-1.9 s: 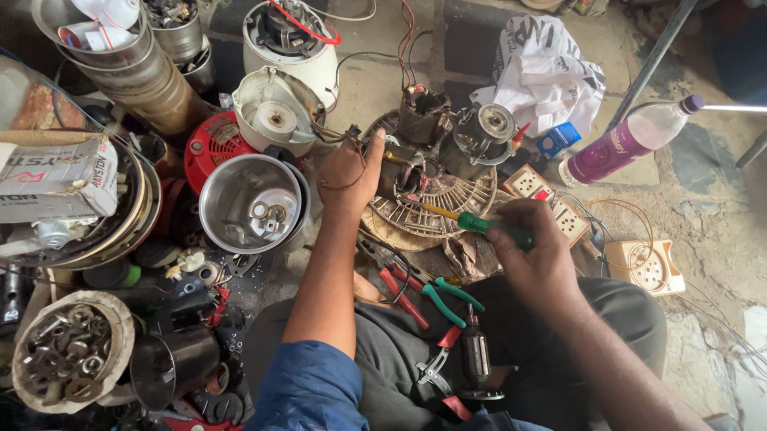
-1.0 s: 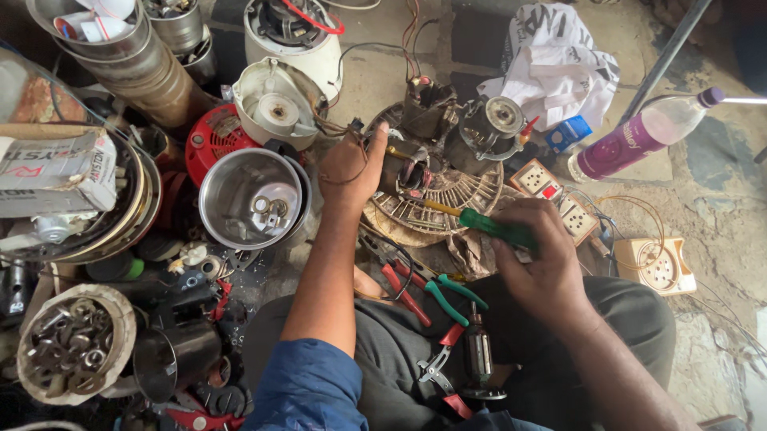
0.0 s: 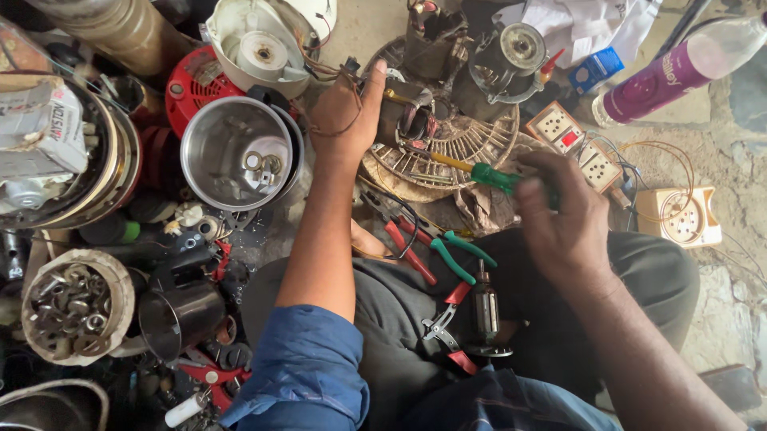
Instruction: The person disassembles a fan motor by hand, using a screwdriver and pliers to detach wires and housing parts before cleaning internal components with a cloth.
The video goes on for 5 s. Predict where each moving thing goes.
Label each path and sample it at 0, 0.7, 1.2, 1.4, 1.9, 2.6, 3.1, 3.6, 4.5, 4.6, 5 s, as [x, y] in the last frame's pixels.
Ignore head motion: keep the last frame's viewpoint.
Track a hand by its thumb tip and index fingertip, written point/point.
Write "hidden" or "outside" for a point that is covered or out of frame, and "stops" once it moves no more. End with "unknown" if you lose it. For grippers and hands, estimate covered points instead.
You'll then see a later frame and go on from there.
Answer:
green-handled screwdriver with yellow shaft: [482, 174] [479, 174] [477, 174] [480, 175] [476, 175] [476, 175] [480, 171] [473, 175] [491, 144] [488, 148] [489, 124]
left hand: [382, 67]/[362, 84] [378, 67]/[358, 86] [377, 66]/[360, 83] [378, 65]/[359, 81] [377, 64]/[359, 83] [377, 64]/[356, 85] [377, 63]/[356, 82] [380, 64]/[357, 82] [377, 66]/[368, 62] [378, 65]/[369, 61] [379, 67]/[375, 67]
right hand: [522, 179]/[530, 157] [512, 192]/[513, 172] [528, 188]/[524, 168] [502, 208]/[521, 173] [514, 198]/[516, 178] [504, 204]/[508, 176] [529, 187]/[524, 164] [484, 196]/[475, 167] [499, 154]/[503, 140] [497, 155]/[495, 147] [497, 143]/[479, 114]

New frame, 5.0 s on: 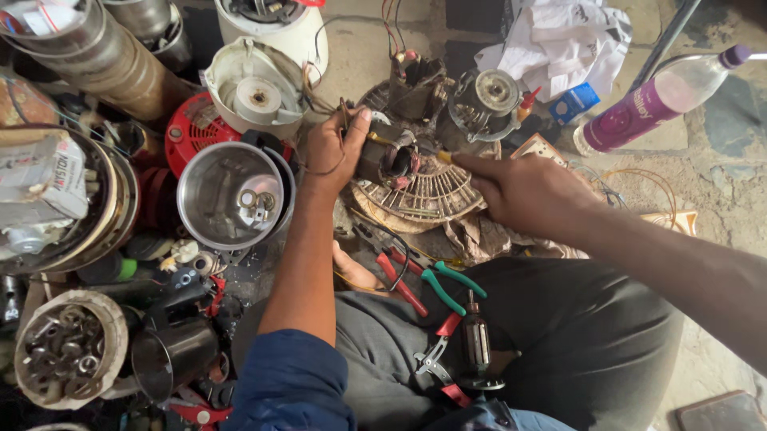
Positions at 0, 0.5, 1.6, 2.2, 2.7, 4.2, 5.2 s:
green-handled screwdriver with yellow shaft: [470, 166] [482, 162] [484, 167] [486, 171] [488, 171] [463, 176] [455, 180]
right hand: [478, 185]/[460, 158] [517, 146]/[505, 125] [528, 173]/[526, 159] [531, 179]/[527, 164] [517, 191]/[528, 147] [425, 154]/[435, 157] [432, 168]/[430, 147]

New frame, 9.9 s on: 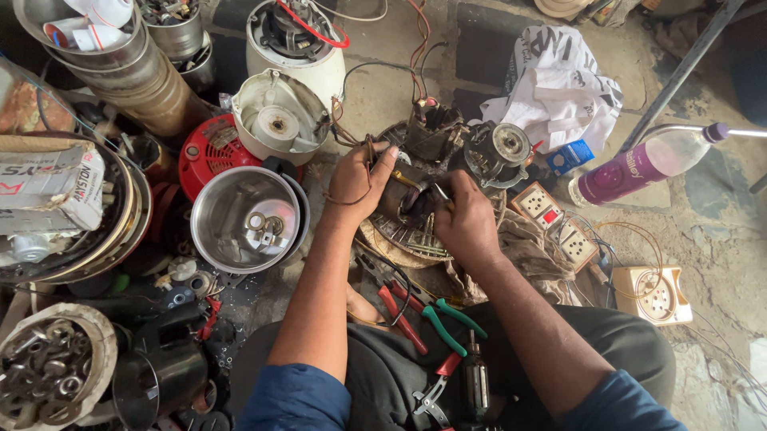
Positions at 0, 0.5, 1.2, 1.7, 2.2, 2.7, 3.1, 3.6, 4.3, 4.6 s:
green-handled screwdriver with yellow shaft: [465, 223] [470, 223] [504, 248] [508, 234] [504, 265] [469, 291] [468, 270] [466, 270] [477, 254] [485, 240]
right hand: [443, 202]/[446, 185] [440, 192]/[450, 192] [491, 219]/[492, 213] [487, 195]/[492, 191] [488, 231]/[488, 230] [454, 293]/[454, 269] [470, 286]/[469, 256] [468, 284]/[463, 256] [472, 264]/[476, 259] [484, 258]/[491, 237]

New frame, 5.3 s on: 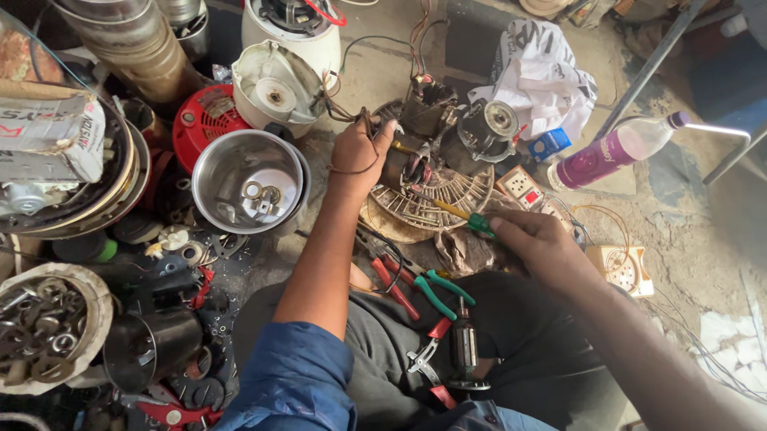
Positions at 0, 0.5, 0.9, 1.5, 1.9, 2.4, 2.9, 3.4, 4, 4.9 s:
green-handled screwdriver with yellow shaft: [473, 220] [477, 208] [475, 209] [474, 220] [454, 225] [474, 228] [477, 222] [471, 223] [471, 208] [443, 219]
right hand: [495, 223]/[486, 211] [496, 236]/[487, 203] [479, 229]/[479, 211] [476, 219]/[479, 208] [450, 241]/[462, 220] [477, 235]/[481, 223] [469, 226]/[484, 216] [472, 231]/[481, 225] [480, 224]/[469, 205] [407, 198]/[421, 190]

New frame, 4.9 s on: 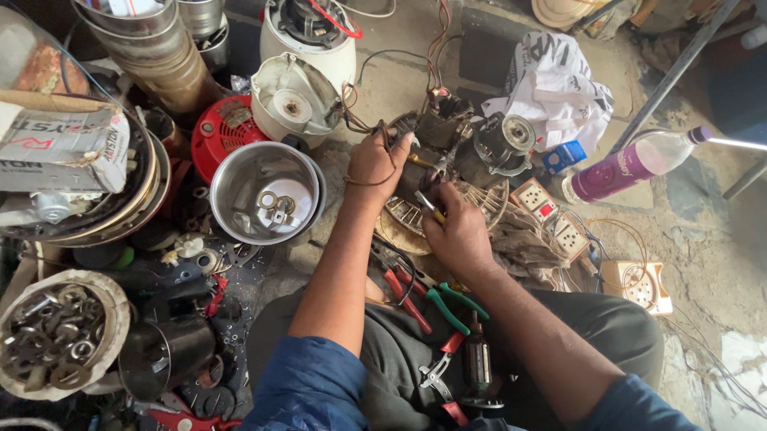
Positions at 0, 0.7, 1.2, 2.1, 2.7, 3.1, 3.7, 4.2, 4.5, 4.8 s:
green-handled screwdriver with yellow shaft: [457, 231] [506, 245] [512, 241] [466, 211] [464, 211] [458, 219] [511, 289] hidden hidden hidden
motor stator with bracket and loose wires: [415, 171] [418, 175] [418, 173] [426, 166] [418, 171] [398, 179] [411, 181] [413, 183] [411, 178] [400, 168]
left hand: [410, 135]/[394, 132] [410, 136]/[394, 133] [410, 136]/[395, 134] [433, 138]/[413, 123] [406, 168]/[397, 131] [403, 181]/[355, 150] [396, 182]/[379, 143] [388, 187]/[363, 149] [388, 265]/[371, 266] [440, 107]/[424, 90]
right hand: [421, 210]/[435, 202] [487, 216]/[490, 218] [484, 218]/[498, 201] [411, 204]/[448, 152] [410, 214]/[439, 161] [400, 222]/[433, 176] [481, 292]/[481, 261] [449, 425]/[418, 341] [441, 417]/[414, 344] [428, 381]/[421, 338]

